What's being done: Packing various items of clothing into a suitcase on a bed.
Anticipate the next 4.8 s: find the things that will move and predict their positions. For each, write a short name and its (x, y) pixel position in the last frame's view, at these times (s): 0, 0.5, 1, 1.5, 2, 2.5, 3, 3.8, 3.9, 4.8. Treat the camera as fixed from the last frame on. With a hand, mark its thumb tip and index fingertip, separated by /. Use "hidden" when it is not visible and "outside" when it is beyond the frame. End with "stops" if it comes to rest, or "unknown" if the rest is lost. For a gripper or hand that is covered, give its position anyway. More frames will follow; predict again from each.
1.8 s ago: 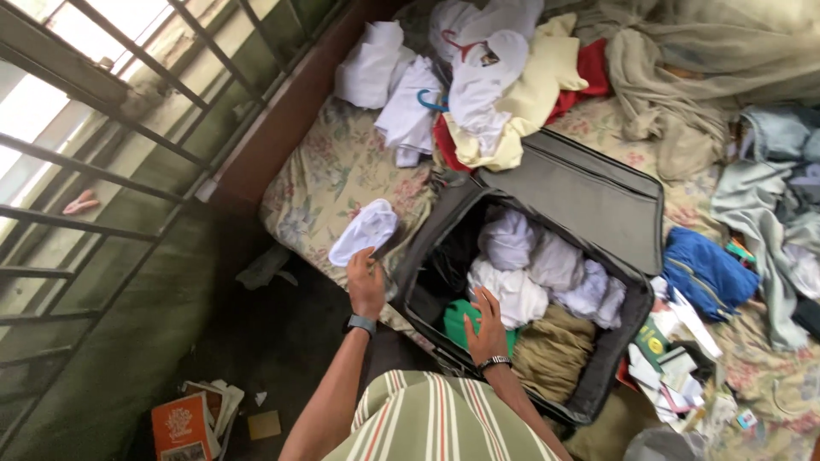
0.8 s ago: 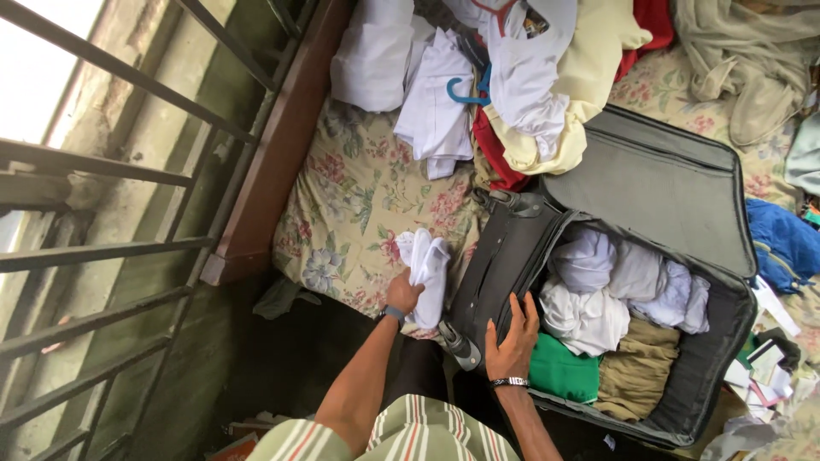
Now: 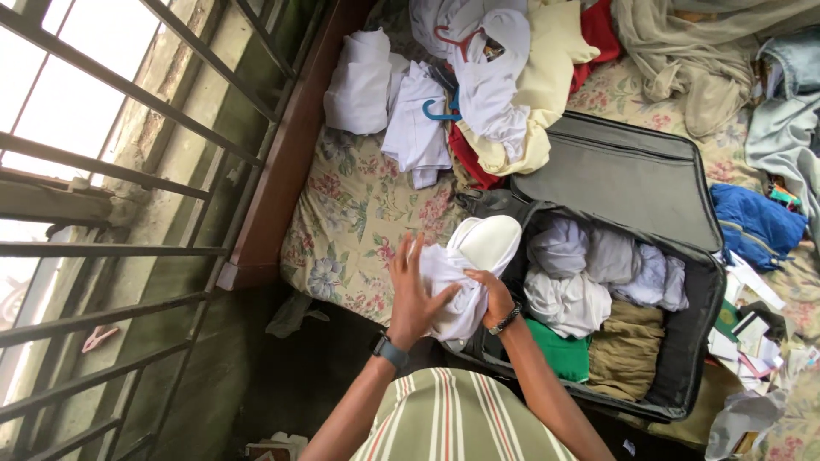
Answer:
white and cream slipper-shaped footwear: (482, 256) (553, 321) (598, 339) (571, 328) (392, 258) stops
small white sock bundle: (438, 271) (483, 307) (508, 311) (353, 271) stops
grey suitcase: (602, 262) (602, 262) (602, 262) (602, 262) (585, 254) (569, 258) (526, 264) (455, 240) (449, 241) (475, 246)
left hand: (454, 283)/(424, 243) (482, 305)/(470, 292) (508, 310)/(493, 302) (581, 342)/(551, 313) (504, 291)/(489, 265) (461, 275)/(456, 275) (394, 289)/(388, 278) (320, 250)/(311, 238) (326, 252)/(311, 240) (406, 143)/(408, 137)
right hand: (477, 273)/(467, 270) (568, 312)/(546, 299) (605, 332)/(590, 319) (580, 328)/(586, 324) (681, 307)/(713, 303) (681, 325)/(687, 330) (622, 338)/(630, 341) (539, 301)/(544, 316) (536, 298)/(541, 306) (589, 262)/(584, 267)

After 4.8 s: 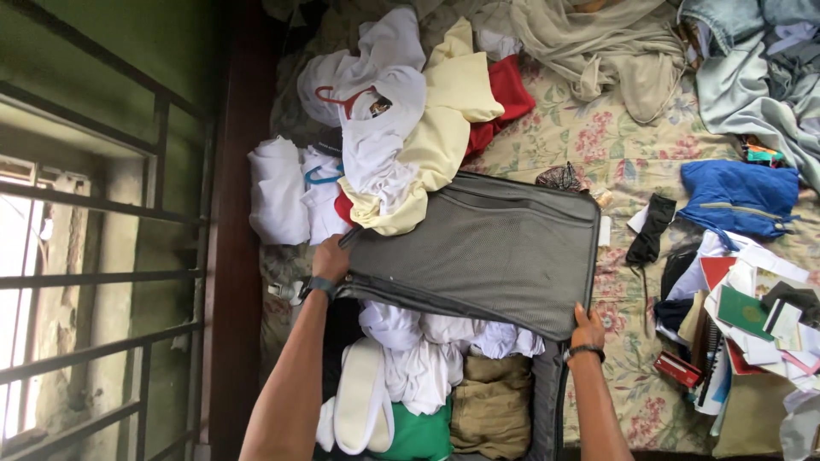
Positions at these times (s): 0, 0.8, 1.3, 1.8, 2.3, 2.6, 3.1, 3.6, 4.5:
grey suitcase: (455, 320) (465, 294) (463, 298) (448, 300) (456, 287) (447, 288) stops
folded white garment: (278, 192) (278, 192) (278, 192) (278, 192) (278, 198) (275, 193) (320, 274) (430, 444) outside
left hand: (342, 245)/(342, 236) (314, 302)/(309, 284) (327, 249)/(319, 230) (317, 239)/(323, 242) (263, 224)/(277, 223) (272, 210)/(282, 212) (311, 314)/(329, 289) outside/(314, 453) outside
right hand: (578, 303)/(576, 307) (590, 328)/(582, 318) (581, 305)/(575, 307) (557, 306)/(576, 298) (541, 336)/(568, 314) (500, 328)/(521, 302) (385, 274)/(390, 240) (461, 392)/(447, 377) (482, 443)/(472, 413)

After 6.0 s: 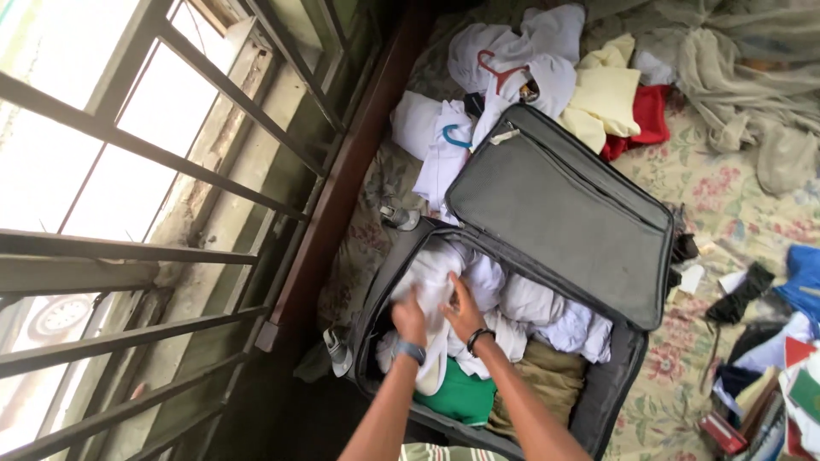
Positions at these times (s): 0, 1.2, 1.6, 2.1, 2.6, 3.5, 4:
folded white shirt: (443, 156) (443, 156) (456, 151) (450, 158) (471, 138) (488, 359) (488, 373)
left hand: (416, 285)/(419, 305) (423, 172)/(418, 163) (457, 176)/(445, 170) (443, 162)/(438, 165) (448, 193)/(455, 166) (503, 439)/(493, 395) outside
right hand: (441, 306)/(452, 271) (464, 230)/(457, 218) (502, 205)/(485, 191) (519, 205)/(500, 192) (475, 200)/(481, 182) (509, 387)/(508, 366) (500, 452)/(504, 390)

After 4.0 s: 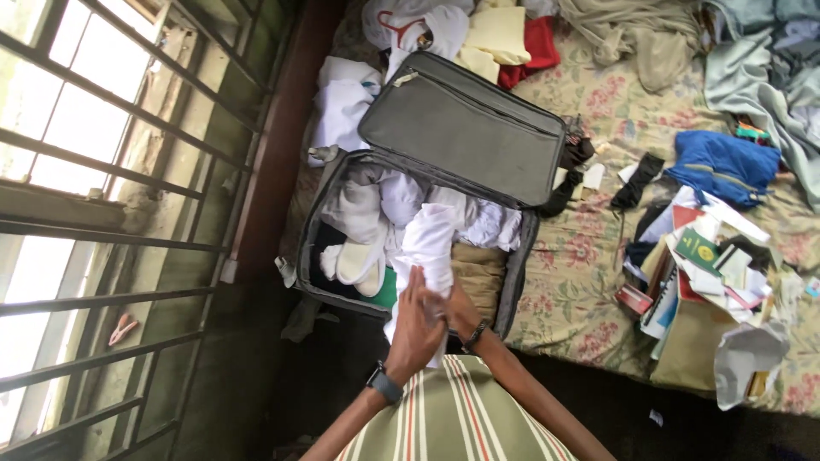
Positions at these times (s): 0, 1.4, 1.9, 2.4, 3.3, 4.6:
folded white shirt: (425, 262) (477, 281) (490, 267) stops
folded lavender-white garment: (342, 118) (342, 118) (342, 118) (342, 118) (379, 127) (420, 243)
left hand: (434, 317)/(434, 303) (464, 276)/(450, 249) (398, 202)/(403, 195) (353, 121)/(351, 115) (371, 132)/(370, 130) (409, 273)/(376, 232)
right hand: (424, 293)/(433, 263) (476, 270)/(483, 249) (443, 200)/(436, 189) (384, 130)/(381, 125) (386, 128)/(384, 124) (454, 243)/(437, 237)

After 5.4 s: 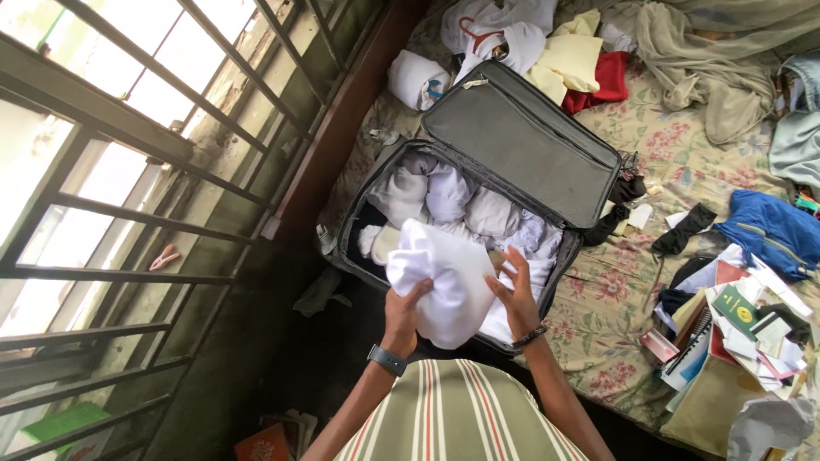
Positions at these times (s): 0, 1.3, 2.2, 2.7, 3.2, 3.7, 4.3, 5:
folded lavender-white garment: (439, 282) (501, 248) (516, 242) (520, 223) stops
rolled white garment: (416, 79) (416, 79) (416, 79) (416, 79) (422, 91) (423, 85) (432, 100) (442, 268)
left hand: (430, 285)/(428, 276) (494, 236)/(491, 225) (514, 247)/(522, 224) (448, 129)/(451, 133) (417, 109)/(415, 120) (419, 91)/(419, 98) (408, 127)/(412, 125) (438, 278)/(426, 228)
right hand: (488, 279)/(511, 248) (526, 258)/(511, 259) (512, 257)/(525, 236) (471, 183)/(480, 166) (432, 109)/(440, 94) (447, 109)/(455, 104) (470, 126)/(476, 118) (466, 275)/(456, 270)

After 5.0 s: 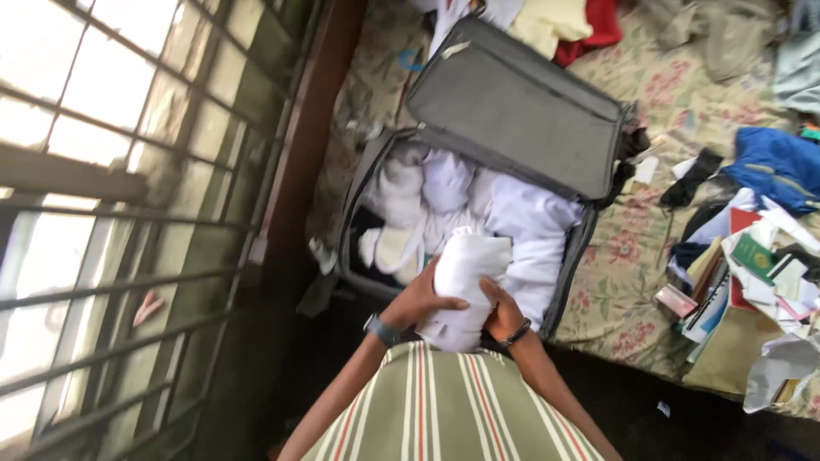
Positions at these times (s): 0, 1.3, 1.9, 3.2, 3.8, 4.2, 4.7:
rolled white garment: (464, 288) (450, 273) (451, 288) hidden hidden hidden (533, 371)
white top on red hanger: (448, 15) (448, 15) (448, 15) outside outside outside (482, 151)
left hand: (465, 306)/(439, 247) (450, 285)/(445, 235) (440, 300)/(436, 271) (458, 42)/(458, 48) outside outside (387, 166)/(403, 136)
right hand: (486, 282)/(472, 273) (475, 300)/(491, 271) (458, 289)/(458, 275) (453, 108)/(460, 95) (449, 110)/(453, 91) (488, 67)/(500, 40) (656, 128)/(708, 75)

